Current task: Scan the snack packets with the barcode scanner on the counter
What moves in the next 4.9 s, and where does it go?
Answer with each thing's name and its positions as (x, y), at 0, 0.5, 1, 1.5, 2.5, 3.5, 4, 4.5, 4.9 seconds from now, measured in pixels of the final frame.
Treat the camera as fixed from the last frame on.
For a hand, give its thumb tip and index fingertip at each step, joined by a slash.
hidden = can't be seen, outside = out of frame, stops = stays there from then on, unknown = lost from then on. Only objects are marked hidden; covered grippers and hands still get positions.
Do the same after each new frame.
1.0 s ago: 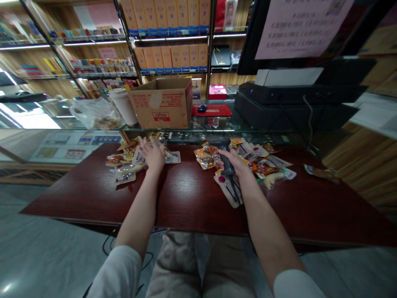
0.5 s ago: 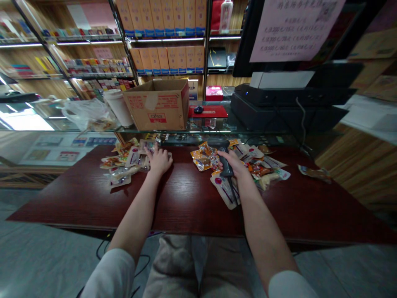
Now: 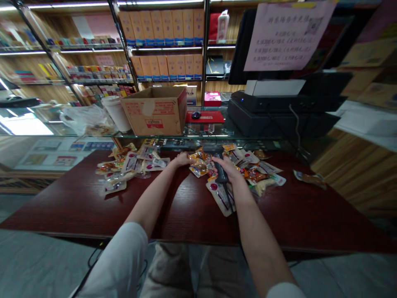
black handheld barcode scanner: (220, 170) (208, 168) (207, 169) (210, 167) (224, 168) (204, 170) (204, 170) (203, 169) (218, 166)
flat orange snack packet: (197, 160) (178, 156) (174, 155) (166, 158) (149, 164) stops
small silver and brown snack packet: (198, 170) (198, 170) (198, 170) (198, 170) (198, 169) (179, 150) (178, 152) (179, 151) (153, 150)
left hand: (197, 162)/(191, 159) (177, 156)/(168, 156) (173, 156)/(165, 155) (163, 157)/(157, 146) (198, 173)/(194, 163) (179, 162)/(177, 150) (180, 158)/(176, 153) (170, 149)/(177, 156) (160, 154)/(156, 155)
right hand: (211, 158)/(211, 161) (200, 162)/(200, 161) (196, 165)/(198, 162) (202, 160)/(203, 160) (217, 153)/(217, 156) (197, 160)/(198, 162) (198, 159)/(199, 161) (197, 159)/(198, 160) (211, 154)/(211, 157)

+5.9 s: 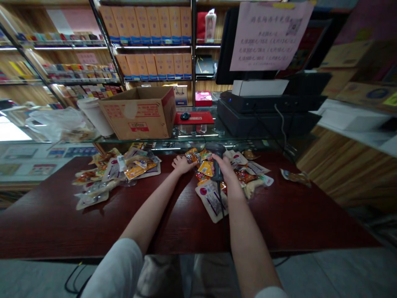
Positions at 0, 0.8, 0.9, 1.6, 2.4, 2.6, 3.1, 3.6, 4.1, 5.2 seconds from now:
black handheld barcode scanner: (217, 168) (195, 170) (194, 168) (193, 170) (192, 173) (191, 175) (193, 172) (211, 169) stops
long orange-red drumstick packet: (194, 156) (156, 159) (154, 159) (147, 164) (149, 174) (150, 175) (147, 172) (135, 166) (132, 184) (132, 184)
square orange snack packet: (206, 169) (206, 169) (206, 169) (206, 169) (206, 169) (206, 169) (206, 169) (206, 169) (190, 167) (161, 167)
left hand: (197, 164)/(188, 162) (157, 156)/(149, 155) (154, 156)/(147, 155) (153, 156)/(151, 154) (159, 159)/(170, 162) (160, 161)/(171, 165) (165, 164)/(168, 165) (150, 163)/(138, 156) (194, 170)/(184, 162) (177, 173)/(177, 166)
right hand: (211, 153)/(211, 158) (190, 163)/(189, 165) (189, 161)/(189, 162) (184, 159)/(184, 160) (185, 167)/(183, 169) (182, 169)/(181, 170) (185, 166)/(185, 168) (205, 156)/(204, 157) (202, 158)/(201, 160) (201, 159)/(201, 160)

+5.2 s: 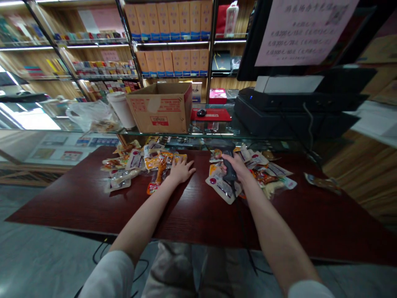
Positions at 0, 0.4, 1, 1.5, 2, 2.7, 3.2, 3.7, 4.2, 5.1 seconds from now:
black handheld barcode scanner: (229, 167) (236, 166) (236, 165) (229, 168) (221, 170) (216, 174) (236, 166) (237, 166) (236, 168) (216, 169)
square orange snack packet: (179, 160) (171, 159) (171, 159) (171, 159) hidden hidden hidden hidden hidden hidden
small brown meat snack packet: (216, 154) (216, 154) (219, 153) (195, 158) (186, 154) (180, 156) (176, 157) (174, 158) (174, 158) hidden
small amber meat snack packet: hidden hidden hidden hidden hidden hidden (220, 152) (220, 153) (207, 154) (183, 153)
left hand: (193, 168)/(193, 161) (197, 157)/(191, 154) (219, 162)/(213, 152) (191, 163)/(189, 155) (181, 157)/(180, 154) unknown
right hand: (220, 155)/(219, 156) (228, 152)/(227, 154) (229, 151)/(230, 153) (220, 156)/(218, 158) (212, 162)/(212, 161) (204, 166)/(206, 166) (228, 152)/(229, 152) (231, 153)/(231, 153) (227, 154)/(227, 156) (207, 163)/(207, 166)

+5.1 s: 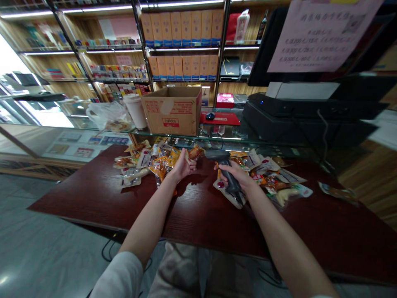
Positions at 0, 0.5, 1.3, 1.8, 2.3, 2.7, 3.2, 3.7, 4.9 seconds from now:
black handheld barcode scanner: (227, 172) (226, 172) (243, 173) (251, 174) (246, 172) (233, 171) (230, 168) (259, 171) (263, 176)
small amber meat snack packet: (195, 154) (194, 158) (181, 159) (181, 168) hidden hidden hidden hidden hidden
white snack packet with purple dot: (228, 191) (228, 191) (228, 191) (227, 179) (201, 156) (201, 150) (202, 154) (192, 158) (196, 160)
orange snack packet with clear front: hidden hidden hidden hidden hidden hidden hidden (231, 157) (227, 143)
left hand: (184, 146)/(196, 157) (189, 147)/(192, 156) (193, 165)/(191, 160) (223, 183)/(224, 172) (202, 155)/(195, 154) (196, 152)/(191, 154) (193, 155)/(193, 150) (200, 164)/(197, 161) (218, 146)/(219, 146)

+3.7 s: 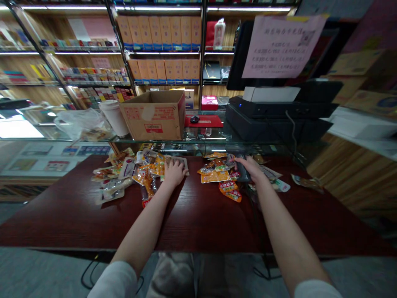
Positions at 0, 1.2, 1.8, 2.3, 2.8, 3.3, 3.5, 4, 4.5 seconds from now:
black handheld barcode scanner: (241, 171) (245, 175) (232, 176) (218, 180) (218, 180) (231, 174) (235, 172) (234, 172) (236, 170)
orange snack packet with clear front: (215, 159) (211, 146) (175, 159) (179, 157) (181, 158) (160, 162) (160, 167) (160, 167) hidden
long orange-red drumstick packet: hidden hidden (212, 165) (212, 165) (212, 165) (212, 165) (212, 165) (213, 163) (203, 144)
left hand: (187, 169)/(184, 165) (203, 149)/(204, 150) (172, 149)/(184, 157) (171, 150)/(184, 153) (175, 151)/(184, 152) (172, 162)/(170, 158) (189, 162)/(190, 157) (211, 170)/(205, 163) (203, 161)/(197, 153)
right hand: (235, 159)/(232, 160) (239, 163)/(235, 165) (223, 164)/(221, 166) (211, 176)/(212, 176) (210, 176)/(210, 177) unknown

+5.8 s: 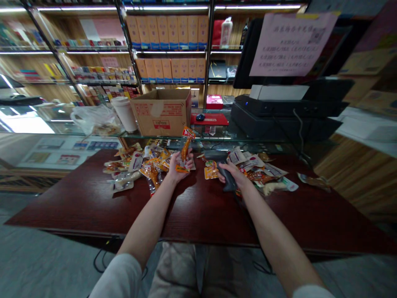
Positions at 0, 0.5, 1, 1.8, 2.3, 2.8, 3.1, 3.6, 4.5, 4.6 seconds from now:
black handheld barcode scanner: (225, 172) (227, 171) (220, 171) (226, 169) (234, 170) (234, 168) (235, 170) (230, 169) (221, 173) (223, 171)
long orange-red drumstick packet: (185, 147) (189, 151) (181, 151) (173, 151) (174, 154) (169, 158) stops
small reddish-brown snack packet: hidden hidden hidden (209, 159) (209, 159) (209, 159) (213, 159) (194, 154) (186, 153) (185, 154)
left hand: (180, 149)/(193, 150) (193, 156)/(186, 152) (188, 154)/(183, 151) (181, 159)/(178, 147) (186, 162)/(183, 162) (198, 159)/(203, 151) (204, 160)/(208, 155) (190, 151)/(195, 154) (186, 152)/(189, 152) (184, 154)/(184, 153)
right hand: (219, 165)/(220, 164) (221, 162)/(220, 163) (212, 168)/(214, 167) (219, 162)/(220, 162) (226, 160)/(228, 160) (228, 159)/(227, 162) (227, 159)/(228, 160) (224, 159)/(221, 161) (212, 167)/(214, 169) (216, 164)/(217, 167)

